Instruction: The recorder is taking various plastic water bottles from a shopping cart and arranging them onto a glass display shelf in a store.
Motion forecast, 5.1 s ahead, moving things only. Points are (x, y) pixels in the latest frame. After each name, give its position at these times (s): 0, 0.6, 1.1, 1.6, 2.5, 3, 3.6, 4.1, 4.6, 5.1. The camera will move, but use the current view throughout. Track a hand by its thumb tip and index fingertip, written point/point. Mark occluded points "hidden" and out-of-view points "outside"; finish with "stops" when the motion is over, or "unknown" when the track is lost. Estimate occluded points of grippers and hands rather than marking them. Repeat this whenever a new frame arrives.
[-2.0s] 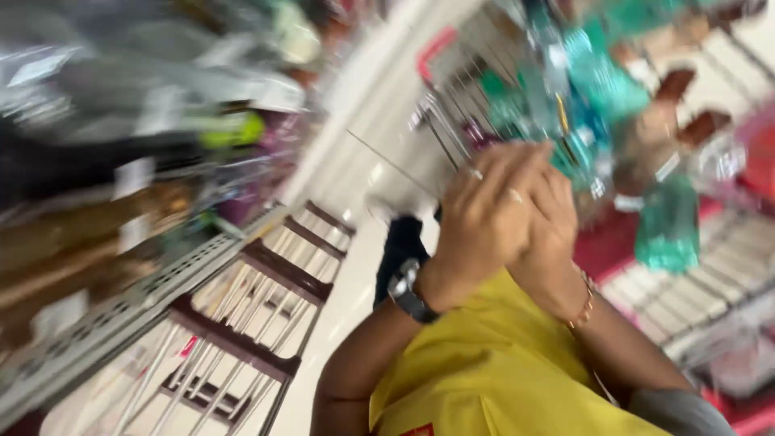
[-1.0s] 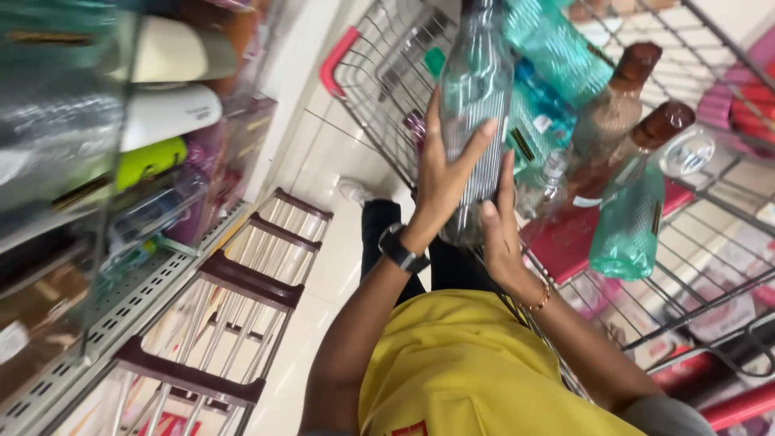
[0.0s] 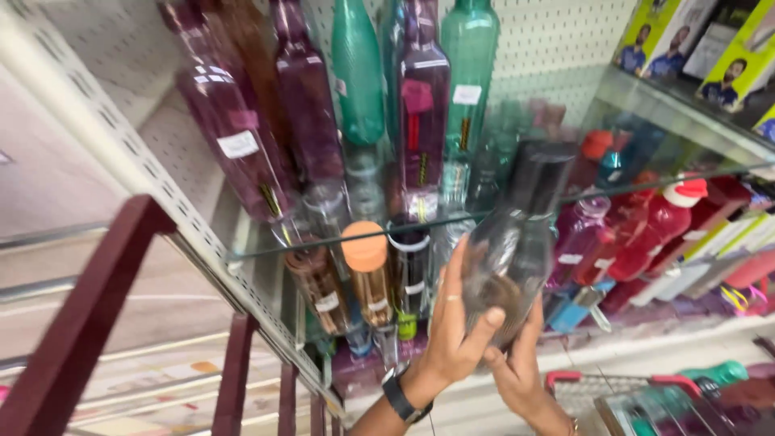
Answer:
grey ribbed bottle with black cap: (509, 252) (489, 85) (468, 65) stops
green dimpled bottle: hidden hidden hidden hidden outside outside outside (620, 364) (469, 227) (371, 121)
left hand: (503, 312)/(460, 239) (420, 170)/(411, 98) (416, 150)/(407, 91) (434, 144)/(411, 94) outside outside outside (609, 425)/(592, 341) (489, 290)/(427, 205) (392, 189)/(337, 144)
right hand: (493, 333)/(536, 277) (463, 151)/(516, 96) (448, 129)/(490, 81) (463, 147)/(503, 107) outside unknown

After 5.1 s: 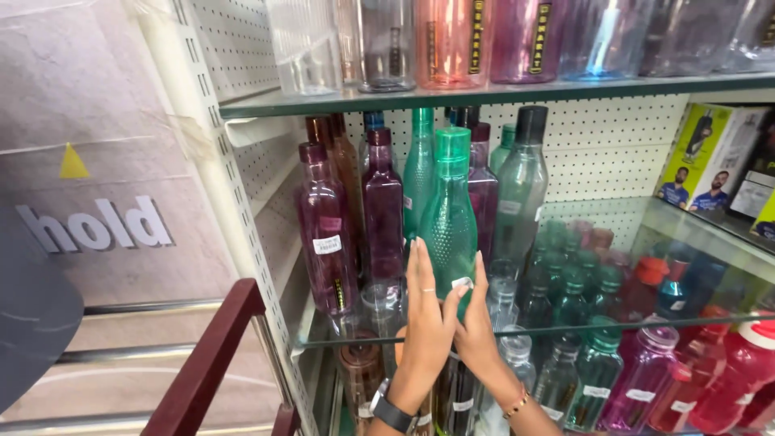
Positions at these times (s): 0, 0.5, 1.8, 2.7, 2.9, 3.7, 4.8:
green dimpled bottle: (448, 224) (433, 203) (435, 189) (429, 184) (434, 178) hidden hidden
left hand: (460, 285)/(416, 240) (447, 259)/(414, 223) (458, 270)/(458, 220) (432, 257)/(446, 217) (453, 271)/(452, 224) outside outside
right hand: (442, 302)/(483, 257) (445, 274)/(463, 239) (490, 288)/(489, 256) (517, 272)/(510, 238) (517, 275)/(515, 243) outside outside

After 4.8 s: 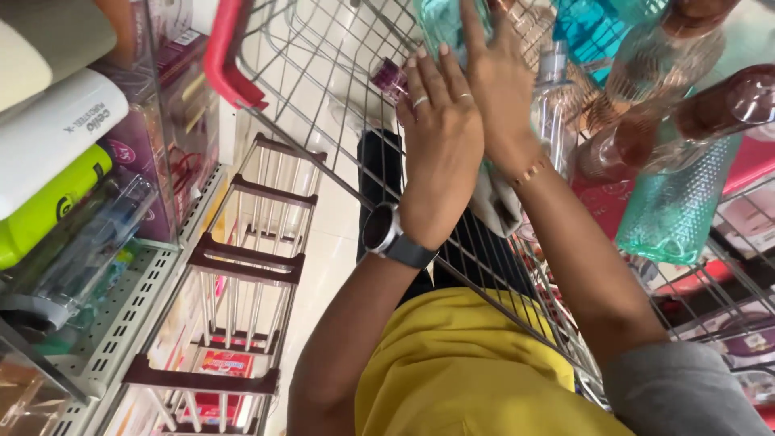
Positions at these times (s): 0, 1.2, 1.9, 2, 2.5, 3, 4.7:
green square bottle: (453, 27) outside hidden hidden outside outside outside
left hand: (463, 102)/(440, 49) outside unknown

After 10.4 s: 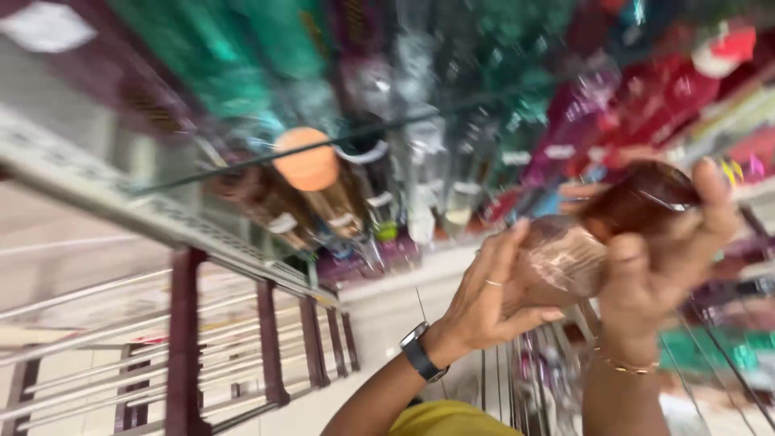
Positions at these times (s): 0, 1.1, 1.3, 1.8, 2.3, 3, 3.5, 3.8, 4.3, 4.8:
brown ribbed bottle: (581, 248) outside outside outside hidden hidden hidden hidden outside outside
brown smooth bottle: hidden hidden hidden hidden hidden hidden hidden (628, 343) (510, 258) (290, 202)
left hand: (555, 320)/(513, 224) (286, 104)/(238, 44) (291, 93)/(238, 41) (293, 81)/(237, 36) (479, 209)/(472, 172) (581, 366)/(574, 371) (583, 340)/(578, 347) (625, 320)/(610, 298) (500, 290)/(491, 234) (342, 239)/(298, 159)
right hand: (624, 243)/(688, 185) (292, 84)/(317, 2) (296, 80)/(318, 3) (304, 73)/(327, 19) (494, 203)/(535, 173) (599, 372)/(611, 373) unknown

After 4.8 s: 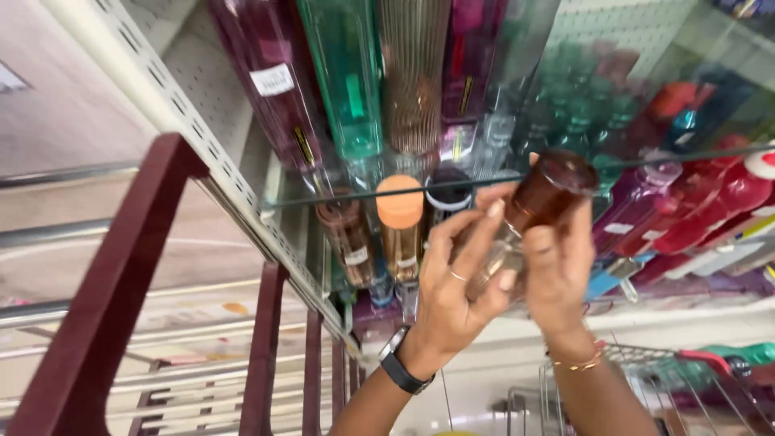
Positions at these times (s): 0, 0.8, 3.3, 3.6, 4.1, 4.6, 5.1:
brown smooth bottle: (521, 236) (428, 39) hidden hidden hidden (434, 23) (434, 23)
blue square bottle: hidden hidden hidden outside (661, 368) (559, 175) (515, 28)
left hand: (511, 272)/(490, 209) (431, 103)/(392, 46) outside outside/(685, 433) (626, 416)/(616, 330) (537, 249)/(491, 154) (485, 107)/(467, 47)
right hand: (545, 235)/(540, 170) (417, 154)/(474, 94) unknown

